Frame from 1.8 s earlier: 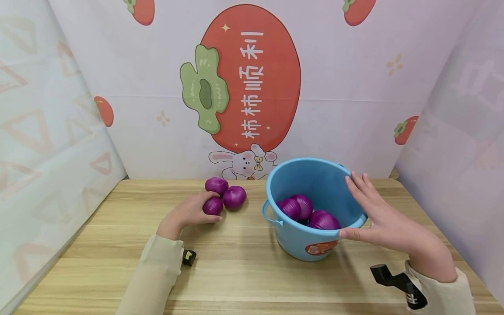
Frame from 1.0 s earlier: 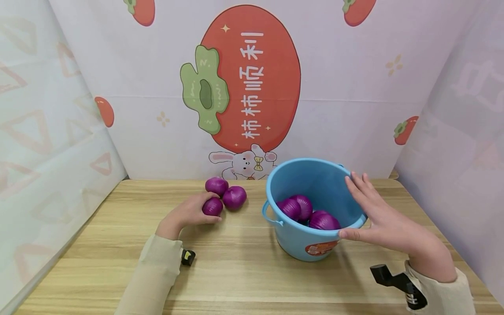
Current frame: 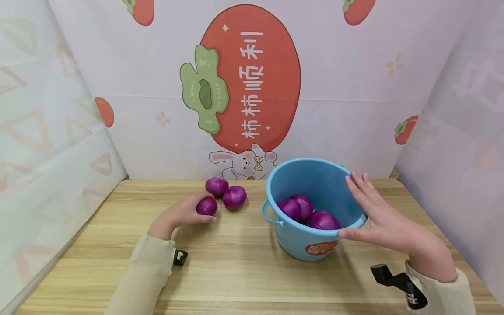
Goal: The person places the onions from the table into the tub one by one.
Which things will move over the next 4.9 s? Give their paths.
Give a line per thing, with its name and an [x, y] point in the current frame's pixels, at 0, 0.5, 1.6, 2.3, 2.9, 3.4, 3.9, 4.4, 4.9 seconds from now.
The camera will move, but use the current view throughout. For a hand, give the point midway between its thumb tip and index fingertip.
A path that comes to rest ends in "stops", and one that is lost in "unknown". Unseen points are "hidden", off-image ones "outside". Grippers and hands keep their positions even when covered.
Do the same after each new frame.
purple onion: [206, 207] [204, 204] [205, 197] [202, 191] [198, 185] [203, 182] [213, 180] [220, 181] [229, 184]
left hand: [214, 211] [213, 207] [213, 199] [211, 194] [206, 187] [212, 184] [222, 184] [232, 185] [240, 187]

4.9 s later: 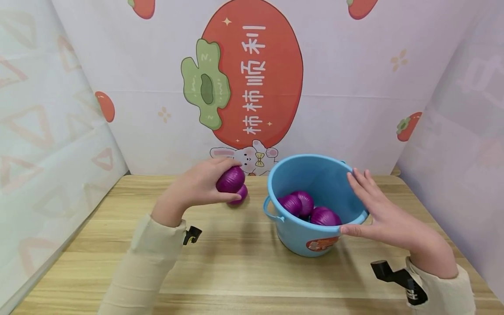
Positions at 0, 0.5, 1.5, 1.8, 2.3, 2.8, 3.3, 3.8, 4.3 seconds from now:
purple onion: [230, 180] [238, 181] [255, 180] [266, 182] [281, 185] [292, 190] [298, 195] [302, 203] [302, 212]
left hand: [241, 183] [250, 185] [269, 184] [278, 186] [294, 189] [306, 194] [312, 199] [315, 201] [315, 203]

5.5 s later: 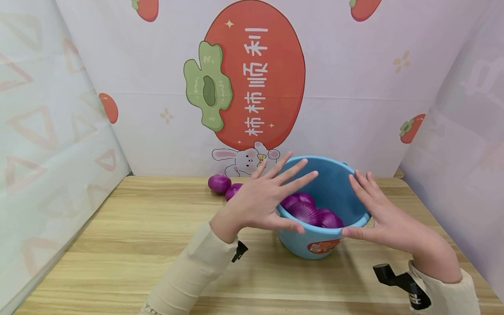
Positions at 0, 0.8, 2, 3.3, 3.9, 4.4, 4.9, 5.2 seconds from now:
left hand: [310, 202] [296, 199] [271, 190] [256, 186] [254, 187] [254, 191] [254, 193] [252, 195]

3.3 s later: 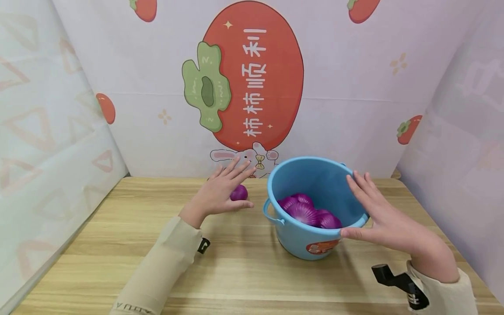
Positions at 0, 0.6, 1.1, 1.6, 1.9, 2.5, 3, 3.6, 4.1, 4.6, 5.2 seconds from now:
left hand: [255, 186] [253, 188] [253, 191] [253, 194] [251, 195] [247, 201] [245, 201] [245, 203] [243, 203] [241, 203] [238, 203]

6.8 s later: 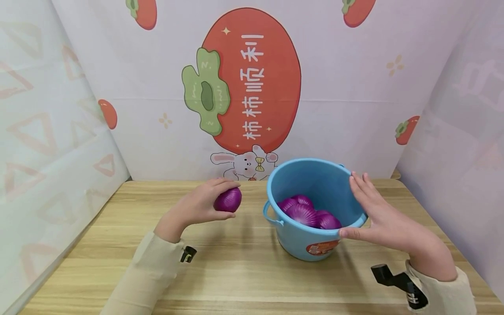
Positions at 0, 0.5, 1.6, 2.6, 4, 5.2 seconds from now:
purple onion: [228, 199] [226, 197] [231, 188] [247, 187] [284, 188] [324, 200]
left hand: [237, 203] [236, 200] [241, 191] [256, 190] [295, 192] [296, 193]

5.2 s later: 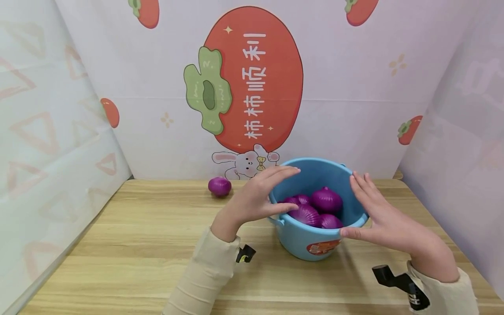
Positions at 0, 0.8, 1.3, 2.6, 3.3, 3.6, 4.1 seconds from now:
left hand: [298, 193] [289, 194] [279, 198] [249, 189] [239, 188] stops

